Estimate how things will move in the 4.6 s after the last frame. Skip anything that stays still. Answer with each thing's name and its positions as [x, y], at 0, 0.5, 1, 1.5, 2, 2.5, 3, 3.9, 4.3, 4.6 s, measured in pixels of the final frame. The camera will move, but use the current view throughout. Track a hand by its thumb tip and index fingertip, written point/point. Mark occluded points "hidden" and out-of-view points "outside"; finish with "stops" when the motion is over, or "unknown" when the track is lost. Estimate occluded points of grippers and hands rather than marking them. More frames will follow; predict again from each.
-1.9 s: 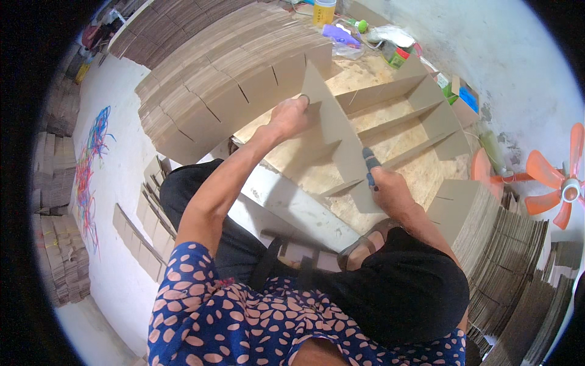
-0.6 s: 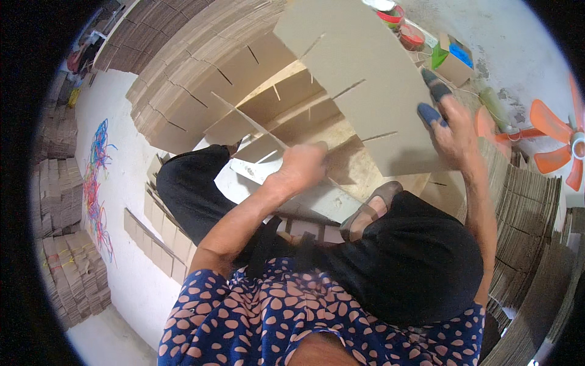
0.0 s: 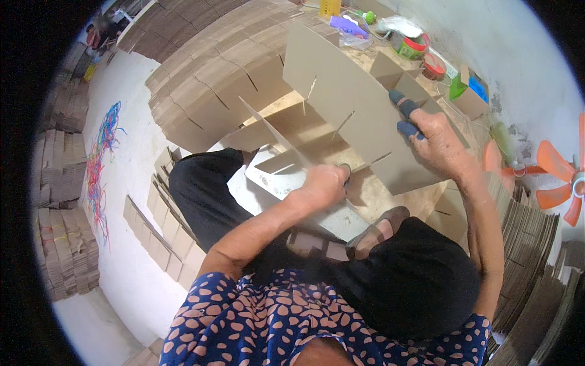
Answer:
cardboard divider grid: [315, 137] [327, 132] [357, 128] [349, 140] [361, 137] [337, 145] [328, 147] [322, 146] [328, 140] [331, 142]
short slotted cardboard sheet: [288, 146] [281, 144] [285, 146] [291, 145] [293, 150] [275, 169] [276, 163] [272, 160] [256, 165] [263, 162]
short slotted cardboard sheet: [361, 110] [345, 117] [322, 127] [335, 138] [334, 137] [308, 146] [310, 142] [309, 145] [293, 150] [300, 148]
short slotted cardboard sheet: hidden hidden [468, 203] [468, 203] [487, 211] [443, 141] [412, 133] [360, 136] [349, 135] [358, 138]
short slotted cardboard sheet: hidden hidden hidden hidden [458, 203] [393, 110] [402, 115] [421, 125] [420, 133] [437, 121]
left hand: [340, 186]/[339, 181] [340, 189]/[339, 184] [336, 188]/[337, 181] [331, 188]/[327, 180] [368, 180]/[367, 172] [348, 189]/[347, 182] [350, 191]/[350, 183] [347, 191]/[345, 184] [381, 186]/[382, 175] [380, 183]/[378, 175]
right hand: [408, 130]/[411, 124] [397, 136]/[394, 130] [356, 155]/[352, 150] [426, 163]/[427, 155] [485, 241]/[491, 237] [480, 142]/[480, 138] [445, 145]/[450, 131] [395, 147]/[396, 141] [470, 138]/[471, 132] [472, 116]/[475, 111]

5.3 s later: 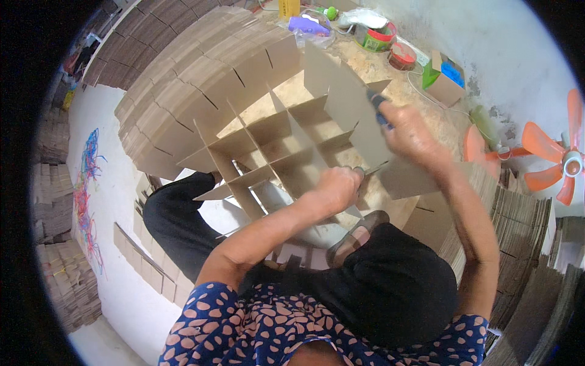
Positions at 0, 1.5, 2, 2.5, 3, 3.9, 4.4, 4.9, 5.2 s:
cardboard divider grid: [292, 151] [85, 228] hidden hidden hidden hidden hidden hidden hidden
short slotted cardboard sheet: hidden [459, 193] [407, 117] [335, 49] [327, 43] [339, 46] [348, 57] [355, 87] [354, 90]
long slotted cardboard strip: hidden hidden hidden [247, 80] [253, 77] [267, 104] [275, 111] [308, 126] [286, 132]
long slotted cardboard strip: hidden hidden hidden hidden hidden [254, 90] [254, 90] [264, 86] [269, 84]
left hand: [353, 187]/[352, 183] [101, 267]/[100, 263] [236, 93]/[231, 74] [238, 67]/[235, 64] [252, 62]/[252, 60] [286, 96]/[287, 92] [331, 98]/[330, 90] [312, 80]/[307, 64] [277, 82]/[272, 80]
right hand: [386, 123]/[383, 117] [456, 265]/[461, 263] [425, 162]/[431, 151] [355, 76]/[357, 60] [350, 69]/[348, 55] [365, 85]/[363, 57] [374, 106]/[371, 78] [380, 108]/[383, 99] [367, 96]/[368, 90]

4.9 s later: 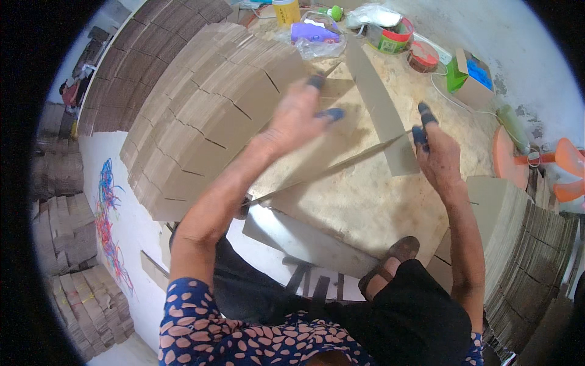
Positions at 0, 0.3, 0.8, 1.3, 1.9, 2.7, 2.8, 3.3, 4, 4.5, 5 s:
short slotted cardboard sheet: [379, 105] [378, 107] [391, 101] [390, 142] [387, 129] [387, 149] [382, 149] [432, 91] [447, 104] hidden hidden
long slotted cardboard strip: [334, 167] [309, 172] [339, 184] [318, 208] [329, 214] [339, 221] [331, 223] [386, 170] [403, 210] [382, 225] [357, 237]
long slotted cardboard strip: [276, 125] [282, 119] [317, 150] [320, 167] [320, 178] [332, 186] [324, 188] [365, 152] [372, 170] [347, 180] [326, 191]
long slotted cardboard strip: hidden hidden hidden [239, 129] [287, 132] [302, 142] [290, 146] [329, 106] [330, 129] [314, 129] [292, 152]
short slotted cardboard sheet: hidden hidden hidden hidden hidden [482, 211] [482, 211] [482, 211] [513, 212] [435, 122] [389, 197]
left hand: [332, 113]/[323, 92] [290, 112]/[284, 110] [321, 140]/[319, 137] [308, 102]/[298, 86] [286, 122]/[283, 119] [346, 116]/[343, 112] [342, 142]/[340, 133] [289, 247]/[287, 218] [331, 233]/[325, 227] [342, 231]/[340, 226] [340, 226]/[338, 222]
right hand: [414, 141]/[417, 128] [397, 121]/[397, 113] [417, 140]/[417, 133] [409, 162]/[412, 147] [405, 153]/[406, 139] [401, 162]/[398, 152] [394, 164]/[390, 153] [468, 125]/[467, 116] [493, 269]/[505, 263] [474, 133]/[471, 130] [453, 189]/[459, 172]

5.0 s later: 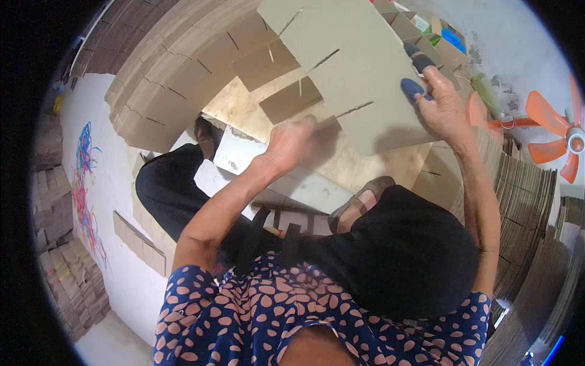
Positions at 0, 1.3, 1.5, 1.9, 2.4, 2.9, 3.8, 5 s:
long slotted cardboard strip: [324, 133] [309, 135] [309, 135] [309, 135] [342, 121] [370, 110] [309, 164] [315, 163]
long slotted cardboard strip: [297, 96] hidden hidden hidden [328, 69] [330, 89] [280, 127] [271, 139]
long slotted cardboard strip: [270, 62] [253, 66] [260, 54] [267, 68] [308, 50] [310, 53] [246, 107] [233, 117]
short slotted cardboard sheet: [352, 73] [314, 69] [310, 67] [311, 74] [294, 82] [304, 88] [248, 155] [239, 154]
short slotted cardboard sheet: hidden [374, 46] [374, 46] [374, 46] [374, 46] [387, 67] [338, 93] [249, 127]
left hand: [309, 138]/[307, 132] [279, 93]/[275, 79] [264, 62]/[256, 46] [263, 74]/[264, 72] [269, 69]/[266, 68] [349, 134]/[344, 128] [299, 173]/[290, 167] [297, 178]/[296, 168]
right hand: [415, 89]/[420, 74] [375, 118]/[375, 109] [373, 125]/[374, 117] [370, 131]/[373, 128] [342, 124]/[344, 120] [420, 75]/[423, 70] [395, 68]/[398, 53] [319, 102]/[316, 92]

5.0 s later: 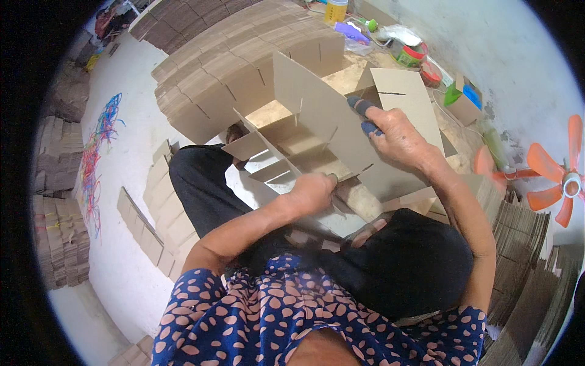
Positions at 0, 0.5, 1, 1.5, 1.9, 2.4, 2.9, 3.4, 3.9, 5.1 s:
long slotted cardboard strip: [347, 183] [345, 185] [343, 187] [340, 190] [333, 191] [351, 174] [372, 155] [367, 155] stops
long slotted cardboard strip: [311, 156] [345, 135] [344, 136] [321, 155] [318, 156] [328, 141] [339, 124] [345, 125] [335, 127] [332, 129]
long slotted cardboard strip: [283, 128] [313, 114] [310, 119] [294, 131] [312, 113] [328, 100] [321, 100] [321, 101] [313, 101] [306, 103]
short slotted cardboard sheet: [283, 160] [281, 155] [285, 167] [279, 167] [288, 175] [294, 173] [284, 146] [278, 150] [276, 147] [271, 145]
short slotted cardboard sheet: [343, 128] [318, 134] [313, 136] [310, 140] [317, 139] [328, 130] [330, 123] [324, 126] [316, 121] [310, 119]
short slotted cardboard sheet: [409, 110] [409, 110] [409, 110] [409, 110] [409, 110] [409, 110] [402, 134] [417, 116] [387, 94] [375, 90]
left hand: [327, 195]/[327, 186] [323, 191]/[324, 183] [328, 204]/[325, 203] [325, 194]/[320, 189] [277, 133]/[280, 127] [282, 111]/[283, 105] [343, 166]/[347, 148] [348, 163]/[342, 159] [348, 161]/[345, 158] [349, 166]/[347, 161]
right hand: [368, 131]/[366, 122] [340, 161]/[338, 158] [351, 171]/[346, 161] [350, 172]/[351, 168] [353, 172]/[353, 165] [350, 156]/[350, 149] [441, 153]/[449, 145] [452, 158]/[452, 144] [435, 131]/[432, 118] [434, 132]/[423, 105]

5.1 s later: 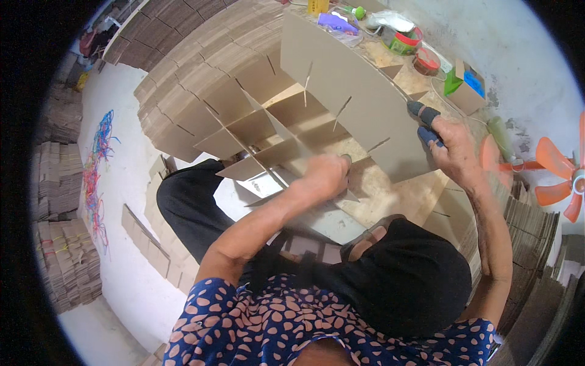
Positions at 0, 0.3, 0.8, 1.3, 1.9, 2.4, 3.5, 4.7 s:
short slotted cardboard sheet: hidden hidden [388, 91] [402, 106] [404, 116] [412, 130] [414, 143] hidden
long slotted cardboard strip: [356, 167] [358, 171] [356, 175] [356, 172] [352, 178] [354, 184] [363, 184] [383, 182]
long slotted cardboard strip: [320, 137] [320, 139] [323, 140] [324, 140] [323, 144] [328, 153] [356, 146] [339, 152]
long slotted cardboard strip: [288, 112] [288, 112] [290, 112] [296, 111] [299, 111] [301, 122] [340, 112] [303, 122]
short slotted cardboard sheet: [256, 162] [255, 163] [258, 168] [259, 165] [256, 168] [260, 170] [262, 181] [256, 173]
short slotted cardboard sheet: [288, 137] [288, 136] [293, 143] [296, 139] [295, 144] [297, 149] [298, 160] [297, 155]
short slotted cardboard sheet: [356, 101] [354, 101] [348, 115] [339, 118] [341, 124] [342, 142] [347, 159] [336, 136]
short slotted cardboard sheet: hidden hidden hidden [466, 203] [466, 203] [466, 203] [483, 211] [407, 115]
left hand: [341, 177]/[340, 171] [344, 183]/[341, 177] [343, 184]/[342, 179] [341, 182]/[338, 180] [337, 188]/[335, 182] [342, 194]/[340, 186] [330, 195]/[326, 187] [378, 189]/[377, 181]
right hand: [435, 140]/[419, 109] [434, 139]/[416, 113] [414, 151]/[406, 140] [395, 176]/[391, 169] [396, 180]/[391, 176] [393, 188]/[389, 184] [483, 240]/[488, 242] [455, 143]/[448, 122]

